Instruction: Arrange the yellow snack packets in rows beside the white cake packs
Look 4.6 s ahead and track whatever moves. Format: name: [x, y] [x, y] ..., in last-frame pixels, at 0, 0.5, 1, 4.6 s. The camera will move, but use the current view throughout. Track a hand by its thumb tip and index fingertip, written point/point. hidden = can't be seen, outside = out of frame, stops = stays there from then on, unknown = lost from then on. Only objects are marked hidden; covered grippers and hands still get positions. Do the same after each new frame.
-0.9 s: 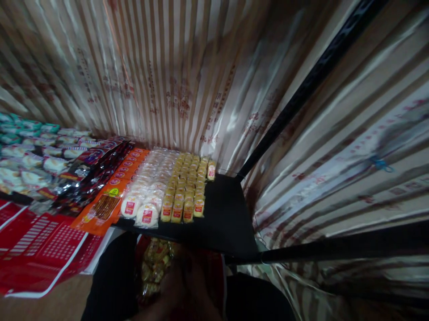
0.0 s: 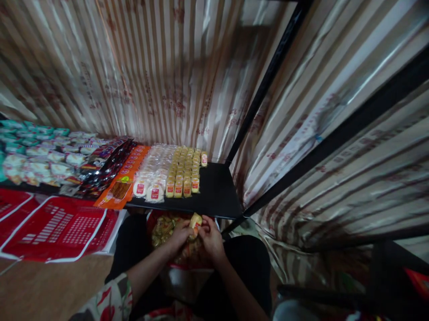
yellow snack packet with red label: [195, 225] [201, 224] [208, 207] [204, 163]
left hand: [195, 233]/[198, 227] [197, 229]/[202, 225] [205, 190]/[208, 191] [213, 216]/[217, 208]
right hand: [201, 227]/[201, 216] [206, 230]/[198, 214] [210, 211]/[209, 205] [213, 211]/[208, 202]

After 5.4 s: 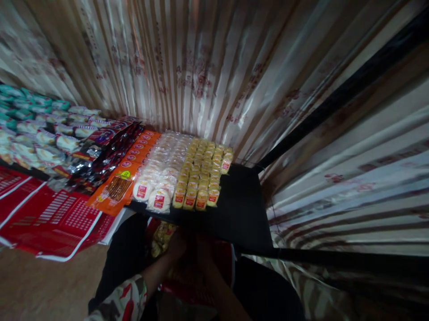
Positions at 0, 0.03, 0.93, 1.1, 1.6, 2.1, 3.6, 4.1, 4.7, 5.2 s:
yellow snack packet with red label: hidden hidden hidden [204, 252] [229, 251] [249, 215] [226, 167] stops
right hand: [193, 237]/[188, 235] [193, 237]/[188, 235] [206, 253]/[202, 241] [209, 258]/[205, 246] [231, 257]/[227, 242] [246, 220]/[242, 210] [229, 176]/[228, 168] [226, 179]/[222, 171] [231, 173]/[229, 161] [232, 173]/[231, 161]

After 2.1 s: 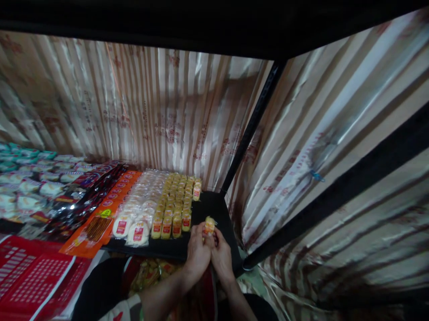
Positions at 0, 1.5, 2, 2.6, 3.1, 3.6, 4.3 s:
yellow snack packet with red label: [209, 227] [196, 195] stops
right hand: [210, 234]/[209, 227] [199, 201]/[199, 195] [196, 204]/[193, 198] [201, 199]/[198, 189] [202, 199]/[200, 189] [208, 207]/[207, 201] [179, 289]/[171, 280]

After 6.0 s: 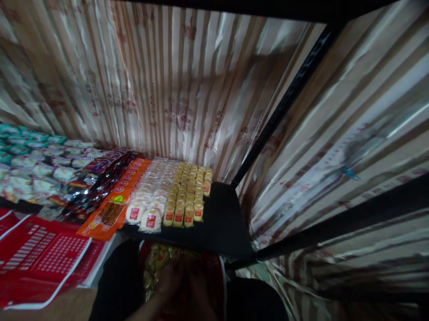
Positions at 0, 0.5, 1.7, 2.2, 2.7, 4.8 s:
yellow snack packet with red label: hidden [195, 281] [215, 208] [209, 192] [207, 191] [205, 193]
left hand: [180, 268]/[179, 266] [191, 293]/[192, 291] [218, 224]/[216, 216] unknown
right hand: [188, 261]/[188, 256] [199, 289]/[201, 280] [217, 213]/[220, 205] [212, 195]/[213, 189] [211, 198]/[212, 191] [215, 222]/[214, 213]

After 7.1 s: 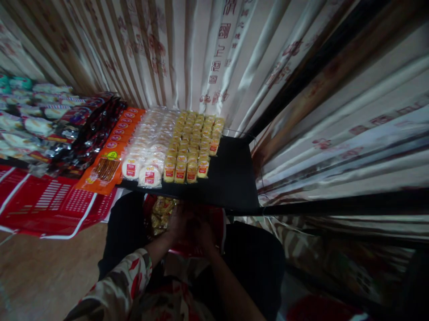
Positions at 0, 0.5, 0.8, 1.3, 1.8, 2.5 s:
yellow snack packet with red label: hidden [190, 218] [194, 228] [211, 218] [227, 192] [219, 157]
left hand: [186, 218]/[189, 212] [187, 226]/[186, 218] [192, 238]/[192, 225] [204, 232]/[208, 218] [220, 206]/[221, 193] [223, 172]/[221, 164]
right hand: [196, 224]/[191, 218] [197, 219]/[199, 217] [199, 230]/[200, 225] [215, 221]/[217, 209] [229, 196]/[232, 186] [221, 163]/[222, 156]

